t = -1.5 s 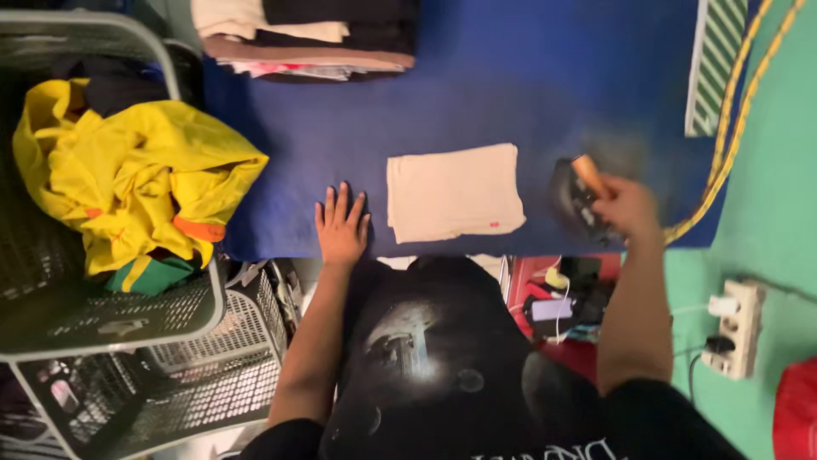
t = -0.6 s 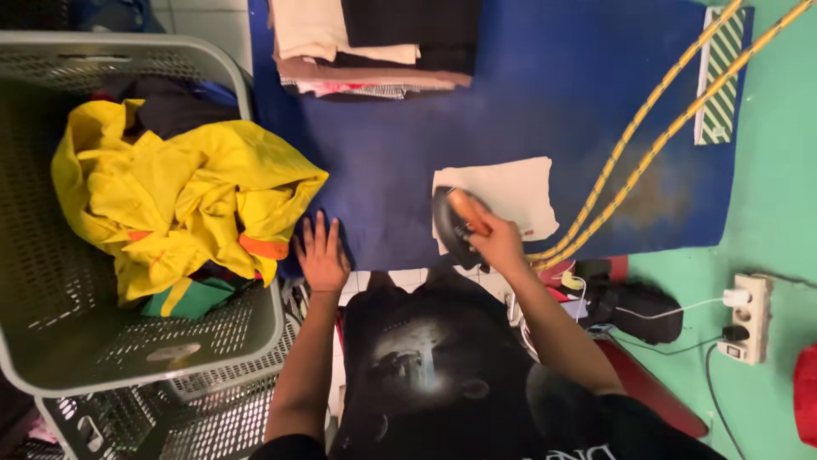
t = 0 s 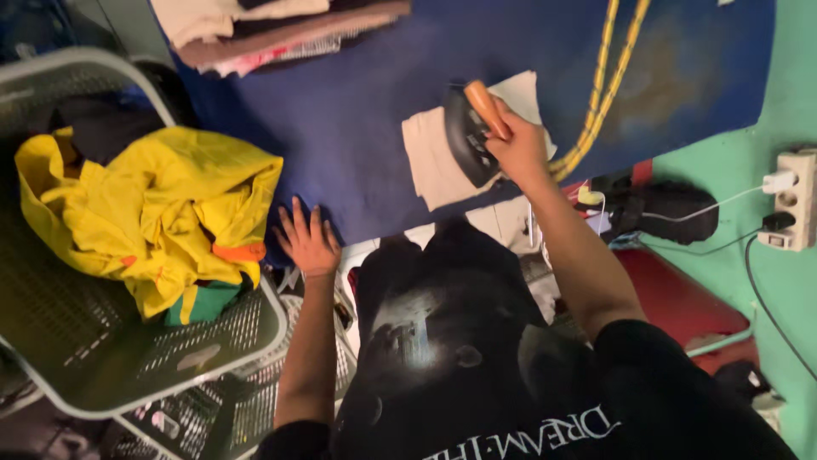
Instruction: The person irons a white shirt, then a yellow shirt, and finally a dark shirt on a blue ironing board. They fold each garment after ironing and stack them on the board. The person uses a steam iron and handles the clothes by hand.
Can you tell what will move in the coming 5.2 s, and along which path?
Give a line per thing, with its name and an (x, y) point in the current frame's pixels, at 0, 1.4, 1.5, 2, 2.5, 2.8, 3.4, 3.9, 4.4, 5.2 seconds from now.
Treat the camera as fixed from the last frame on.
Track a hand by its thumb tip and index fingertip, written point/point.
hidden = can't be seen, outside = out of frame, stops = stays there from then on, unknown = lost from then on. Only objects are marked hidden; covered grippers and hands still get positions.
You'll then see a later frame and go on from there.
steam iron with wooden handle: (477, 132) (629, 108) stops
folded white shirt: (462, 143) (433, 144) (436, 149) (341, 7) outside outside outside stops
yellow shirt with orange trim: (153, 211) (153, 211) (153, 211) (153, 211) (153, 211) (153, 211) (143, 247) (227, 216) (406, 192) (457, 144)
left hand: (326, 221)/(316, 206) (373, 174)/(356, 180) (378, 168)/(369, 176) (258, 48)/(252, 36) (185, 6)/outside outside (188, 200)/(162, 195) (498, 183)/(500, 157) (371, 219)/(356, 204) (392, 217)/(384, 195)
right hand: (491, 140)/(492, 97) (464, 156)/(483, 135) (468, 153)/(479, 143) (478, 15)/(486, 1) outside outside (472, 138)/(473, 110) (434, 147)/(420, 92) (520, 57)/(536, 29) (524, 128)/(528, 130)

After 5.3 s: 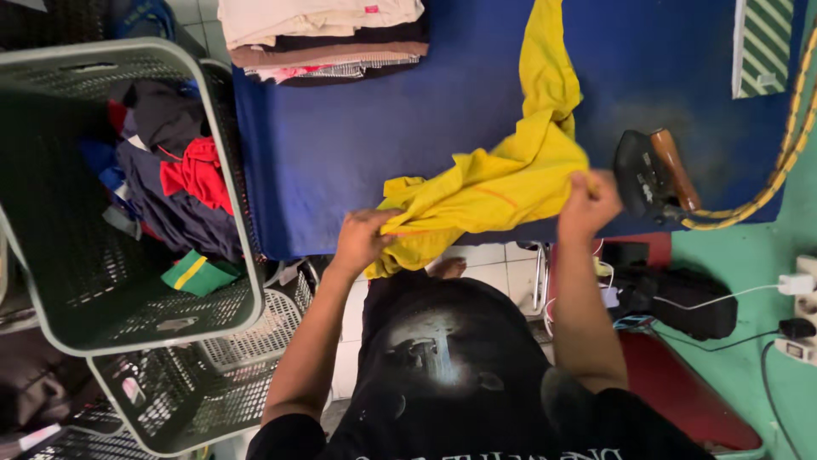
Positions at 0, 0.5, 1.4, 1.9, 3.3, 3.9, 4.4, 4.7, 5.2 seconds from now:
yellow shirt with orange trim: (492, 185) (480, 162) (568, 254) outside (475, 191) (474, 198) (482, 190) (472, 194) (493, 198)
left hand: (396, 237)/(398, 211) (409, 186)/(391, 179) (527, 220)/(557, 197) (652, 280)/(671, 317) (428, 174)/(433, 168) (425, 199)/(434, 189) (421, 197)/(424, 188) (421, 192)/(420, 188) (432, 176)/(432, 174)
right hand: (575, 173)/(579, 177) (479, 200)/(497, 171) (542, 235)/(541, 222) (622, 287)/(695, 292) (519, 175)/(525, 163) (572, 240)/(572, 238) (519, 201)/(528, 191) (543, 196)/(553, 186) (576, 198)/(582, 200)

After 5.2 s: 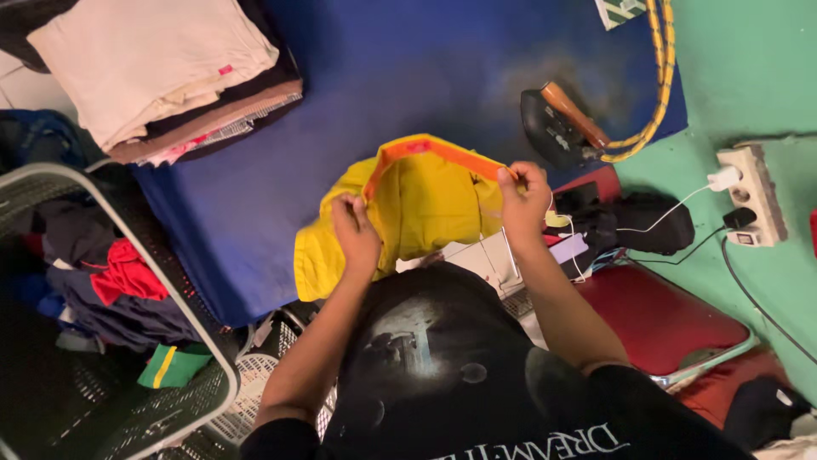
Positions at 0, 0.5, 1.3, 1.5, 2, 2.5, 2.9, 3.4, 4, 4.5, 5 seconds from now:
yellow shirt with orange trim: (415, 207) (436, 205) (446, 239) (461, 241) (452, 251) (455, 256) (455, 256) (469, 249) (479, 271) (467, 245) (575, 260)
left hand: (361, 200)/(360, 199) (468, 226)/(464, 222) (469, 265)/(477, 268) (481, 267)/(489, 268) (479, 266)/(487, 263) (492, 269)/(486, 245) (487, 263)/(491, 236) (497, 272)/(517, 238) (504, 282)/(523, 277) (385, 252)/(383, 246) (444, 314)/(453, 286)
right hand: (501, 173)/(508, 173) (490, 221)/(493, 217) (490, 259)/(498, 250) (500, 273)/(511, 269) (503, 263)/(505, 256) (508, 261)/(508, 256) (501, 266)/(502, 261) (517, 248)/(521, 238) (461, 251)/(459, 237) (487, 229)/(483, 217) (706, 201)/(708, 201)

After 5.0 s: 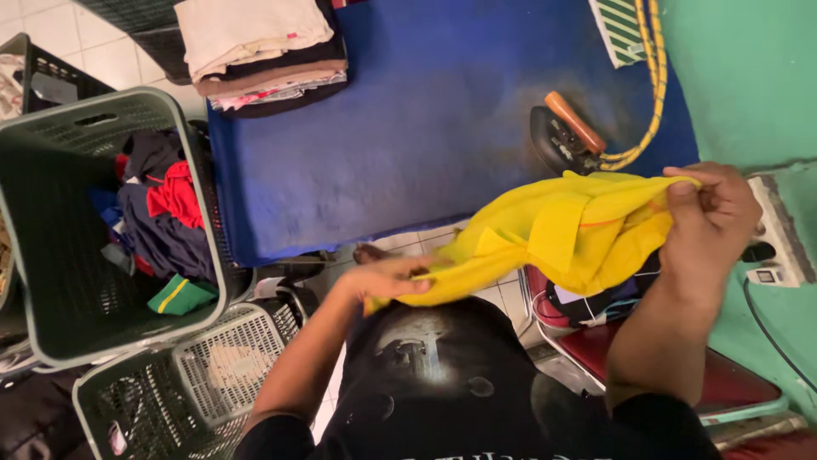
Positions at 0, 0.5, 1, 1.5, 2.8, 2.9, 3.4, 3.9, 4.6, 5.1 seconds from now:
yellow shirt with orange trim: (555, 236) (572, 253) (527, 216) (575, 232) (601, 262) (605, 255) (492, 255) (413, 161) (427, 180) (427, 181)
left hand: (428, 282)/(444, 265) (434, 279)/(437, 275) (373, 205)/(378, 193) (438, 299)/(442, 265) (488, 278)/(492, 270) (471, 256)/(477, 253) (311, 242)/(310, 247) (279, 91)/(275, 81) (387, 217)/(376, 194) (398, 213)/(393, 189)
right hand: (676, 177)/(679, 178) (689, 193)/(690, 184) (718, 198)/(717, 187) (726, 191)/(713, 190) (796, 209)/(803, 213) (806, 209)/(813, 209) (721, 230)/(723, 226) (540, 61)/(531, 57) (466, 205)/(478, 181) (452, 198)/(461, 180)

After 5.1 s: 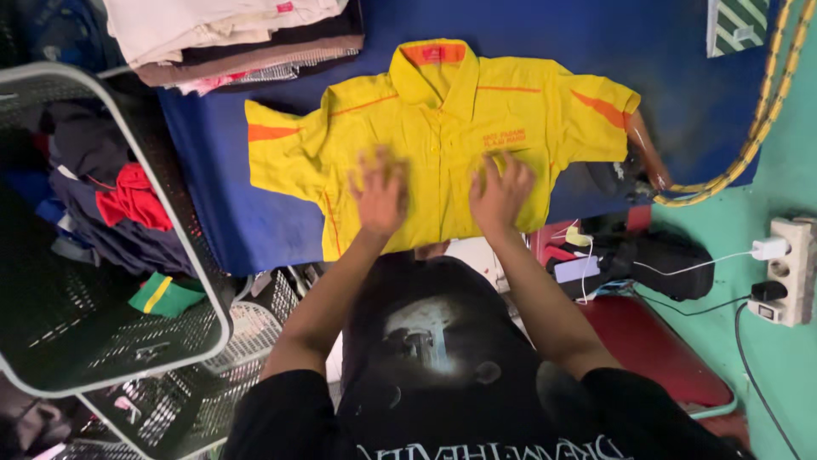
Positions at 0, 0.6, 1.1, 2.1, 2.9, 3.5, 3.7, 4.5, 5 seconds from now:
left hand: (403, 187)/(399, 159) (442, 147)/(442, 141) (441, 144)/(438, 138) (441, 136)/(429, 132) (330, 191)/(322, 189) (347, 150)/(326, 135) (419, 194)/(418, 181) (433, 168)/(428, 164) (435, 175)/(432, 172)
right hand: (470, 180)/(483, 158) (454, 141)/(456, 139) (442, 141)/(445, 135) (436, 133)/(437, 133) (533, 161)/(540, 160) (521, 126)/(545, 112) (445, 178)/(464, 158) (459, 171)/(465, 168) (431, 174)/(437, 168)

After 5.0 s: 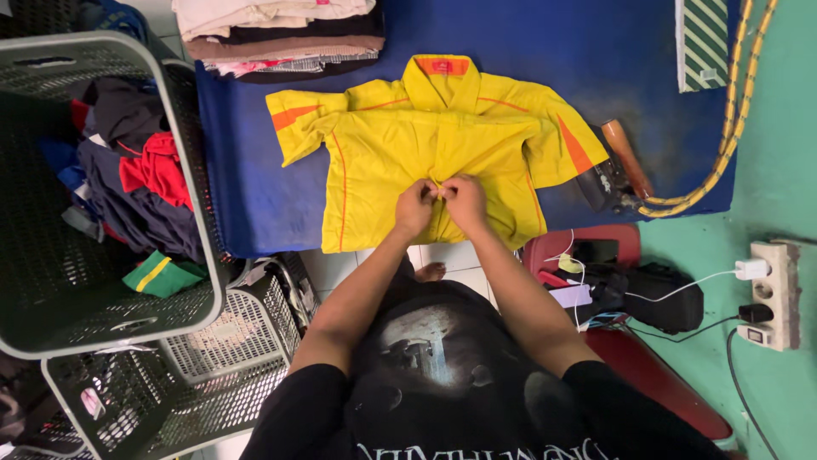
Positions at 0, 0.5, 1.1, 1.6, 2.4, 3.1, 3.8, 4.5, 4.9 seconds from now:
left hand: (438, 189)/(436, 186) (438, 185)/(436, 182) (436, 182)/(432, 177) (431, 205)/(429, 197) (350, 179)/(349, 167) (417, 243)/(419, 234) (414, 236)/(415, 227) (431, 272)/(430, 267) (426, 268)/(425, 263)
right hand: (435, 185)/(441, 180) (435, 188)/(436, 183) (439, 178)/(441, 177) (441, 202)/(443, 199) (515, 150)/(525, 154) (450, 243)/(462, 224) (484, 224)/(491, 221) (443, 276)/(446, 273) (437, 274)/(439, 273)

